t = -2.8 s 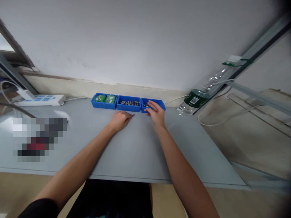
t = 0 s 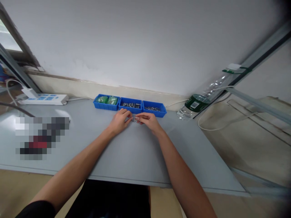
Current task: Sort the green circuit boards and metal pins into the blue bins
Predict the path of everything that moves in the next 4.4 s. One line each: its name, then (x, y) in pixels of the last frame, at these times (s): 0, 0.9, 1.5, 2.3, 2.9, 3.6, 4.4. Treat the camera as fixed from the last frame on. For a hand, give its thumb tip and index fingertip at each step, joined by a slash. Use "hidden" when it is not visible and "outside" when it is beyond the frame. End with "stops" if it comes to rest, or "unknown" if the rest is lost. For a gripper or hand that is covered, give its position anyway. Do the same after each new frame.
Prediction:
small metal pin: (137, 119) (148, 111) hidden hidden hidden hidden hidden
small metal pin: hidden (133, 122) (136, 118) (147, 111) hidden hidden hidden
left hand: (132, 118)/(131, 118) (130, 121)/(130, 122) (131, 118)/(131, 119) (120, 118)/(121, 119) (120, 120)/(120, 121) (126, 118)/(128, 117) (124, 112)/(128, 114)
right hand: (136, 119)/(135, 117) (148, 111)/(148, 107) (137, 117)/(136, 114) (149, 110)/(149, 106) (141, 113)/(140, 113) (137, 120)/(135, 120) (139, 113)/(140, 115)

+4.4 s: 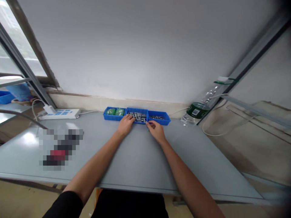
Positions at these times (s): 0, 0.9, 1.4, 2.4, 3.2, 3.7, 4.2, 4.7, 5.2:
blue plastic bin: (159, 117) (159, 117) (159, 117) (159, 117) (161, 120) (137, 118) (128, 117) stops
bunch of thick metal pins: (138, 117) (140, 122) (142, 128) (141, 133) stops
bunch of thin metal pins: (157, 117) (157, 117) (157, 117) hidden (161, 120) (139, 118) hidden hidden hidden
left hand: (131, 122)/(135, 123) (142, 128)/(138, 123) (141, 131)/(138, 127) (136, 123)/(140, 121) (138, 121)/(142, 116) (136, 123)/(131, 113) (131, 120)/(125, 114) (132, 120)/(125, 111) (134, 123)/(125, 109)
right hand: (146, 122)/(146, 124) (146, 124)/(147, 124) (146, 125)/(146, 125) (152, 118)/(152, 117) (160, 124)/(167, 126) (140, 125)/(150, 127) (151, 121)/(150, 122) (138, 133)/(135, 129) (137, 131)/(135, 128)

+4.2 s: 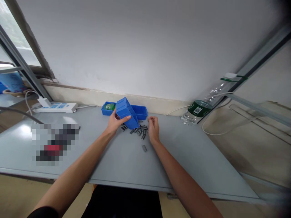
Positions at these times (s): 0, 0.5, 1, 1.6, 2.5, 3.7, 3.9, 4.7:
blue plastic bin: (127, 113) (126, 114) (128, 114) (132, 114) (150, 105) (159, 115) stops
bunch of thick metal pins: (140, 130) (140, 129) (139, 130) (141, 129) (145, 132) (136, 130) (133, 129) (134, 133)
left hand: (130, 116)/(125, 110) (132, 116)/(124, 107) (134, 119)/(124, 104) (137, 120)/(127, 102) (131, 116)/(130, 112) (130, 127)/(129, 122) (133, 138)/(132, 122) (116, 121)/(115, 124)
right hand: (151, 118)/(150, 119) (137, 129)/(134, 125) (137, 128)/(134, 125) (140, 128)/(138, 128) (153, 113)/(153, 112) (139, 139)/(139, 139) (136, 136)/(136, 136) (116, 113)/(116, 112)

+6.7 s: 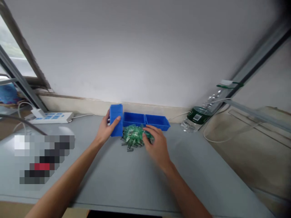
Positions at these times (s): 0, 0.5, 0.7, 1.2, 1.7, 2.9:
blue plastic bin: (116, 120) (101, 117) (103, 116) (110, 119) stops
bunch of bagged green circuit boards: (135, 134) (134, 150) (134, 150) (134, 150) (138, 149) (129, 135)
left hand: (120, 117)/(116, 112) (101, 114)/(92, 108) (102, 115)/(89, 109) (115, 126)/(116, 121) (128, 137)/(127, 132) (116, 125)/(117, 127)
right hand: (143, 133)/(141, 128) (110, 130)/(108, 128) (112, 126)/(112, 125) (125, 120)/(122, 117) (141, 159)/(144, 147) (142, 130)/(141, 127)

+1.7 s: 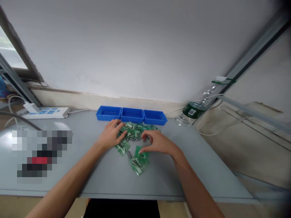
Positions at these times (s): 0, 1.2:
bunch of bagged green circuit boards: (135, 142) (127, 130)
left hand: (126, 131)/(126, 127) (114, 120)/(115, 122)
right hand: (139, 151)/(142, 140) (140, 124)/(139, 122)

